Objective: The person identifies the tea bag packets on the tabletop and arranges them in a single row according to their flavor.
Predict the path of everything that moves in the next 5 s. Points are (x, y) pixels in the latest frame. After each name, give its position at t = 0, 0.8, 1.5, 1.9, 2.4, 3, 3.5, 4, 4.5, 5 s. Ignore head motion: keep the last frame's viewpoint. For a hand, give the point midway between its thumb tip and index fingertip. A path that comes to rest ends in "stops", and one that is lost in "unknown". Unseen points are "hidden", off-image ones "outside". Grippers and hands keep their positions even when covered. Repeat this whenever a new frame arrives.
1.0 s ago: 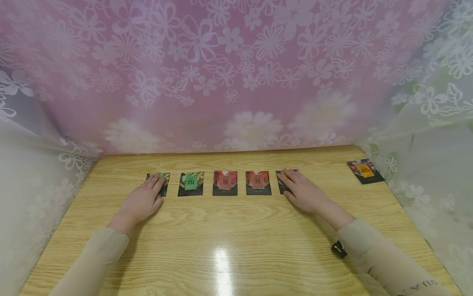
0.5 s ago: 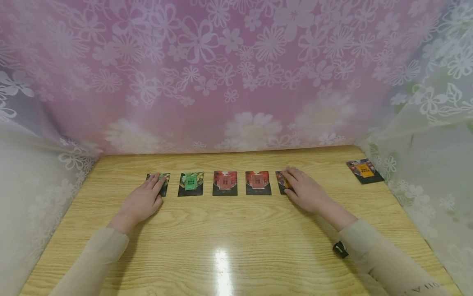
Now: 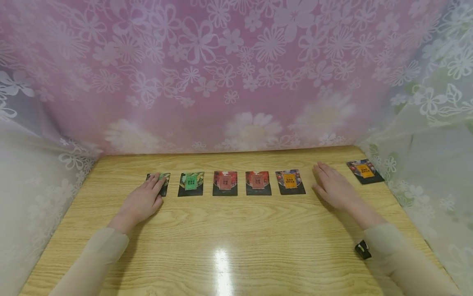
black tea bag packet with orange label: (365, 171) (365, 171) (364, 171) (364, 171) (361, 172) (352, 174) (339, 174) (331, 177) (323, 180) (319, 182)
right hand: (317, 175) (355, 171) (359, 171) (364, 171) (358, 171) (348, 174) (335, 175) (327, 177) (319, 180) (316, 182)

